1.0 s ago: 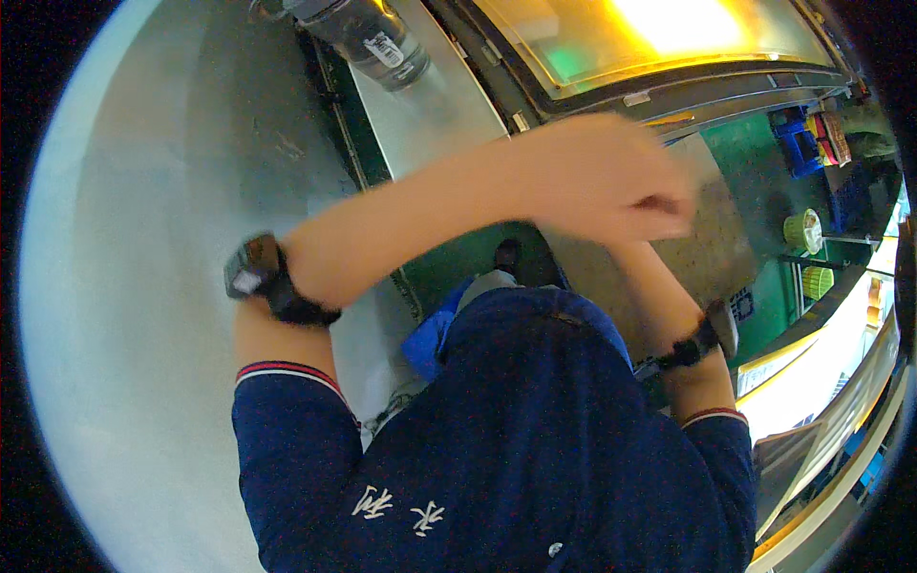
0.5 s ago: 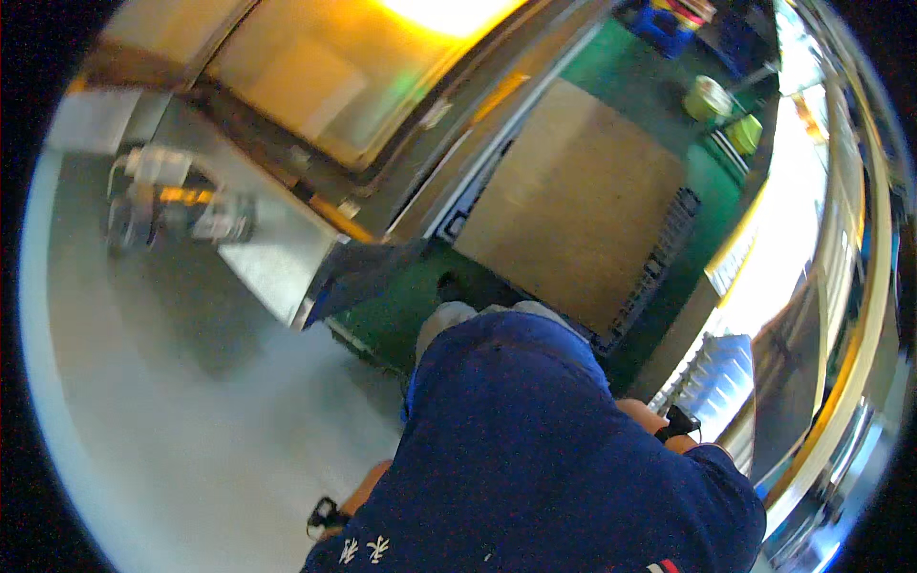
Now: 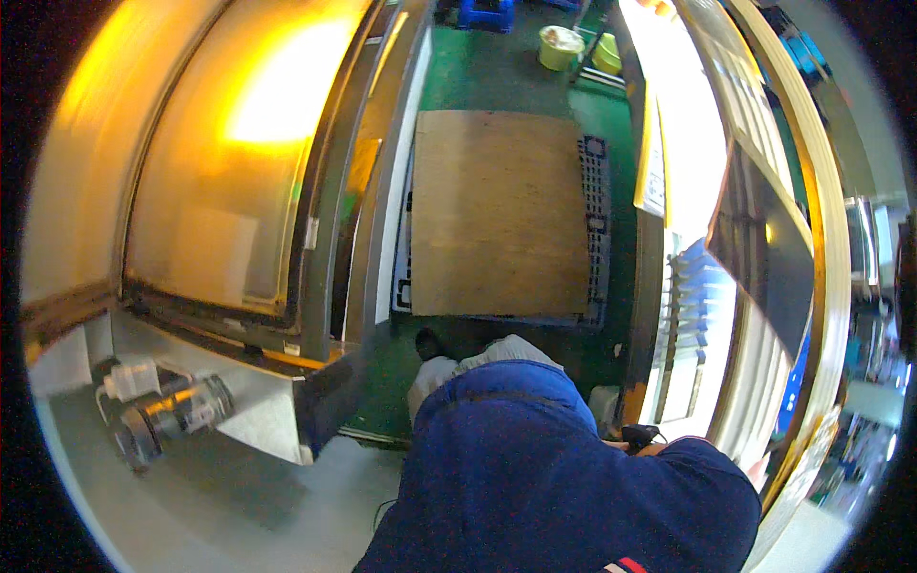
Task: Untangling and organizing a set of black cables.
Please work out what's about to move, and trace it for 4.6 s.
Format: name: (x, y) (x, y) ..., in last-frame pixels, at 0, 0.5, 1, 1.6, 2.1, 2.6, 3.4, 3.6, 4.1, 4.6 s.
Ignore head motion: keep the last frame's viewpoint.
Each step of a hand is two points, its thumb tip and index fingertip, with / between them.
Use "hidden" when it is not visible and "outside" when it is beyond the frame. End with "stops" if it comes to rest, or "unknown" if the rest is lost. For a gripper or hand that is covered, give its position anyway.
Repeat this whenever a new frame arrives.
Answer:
right hand: (607, 434)/(599, 437) (582, 402)/(574, 404) (575, 336)/(569, 343) (559, 353)/(562, 351) (558, 359)/(560, 357) (564, 345)/(567, 341) (609, 381)/(615, 373) (593, 370)/(604, 361) (599, 357)/(606, 348) (602, 354)/(610, 346)

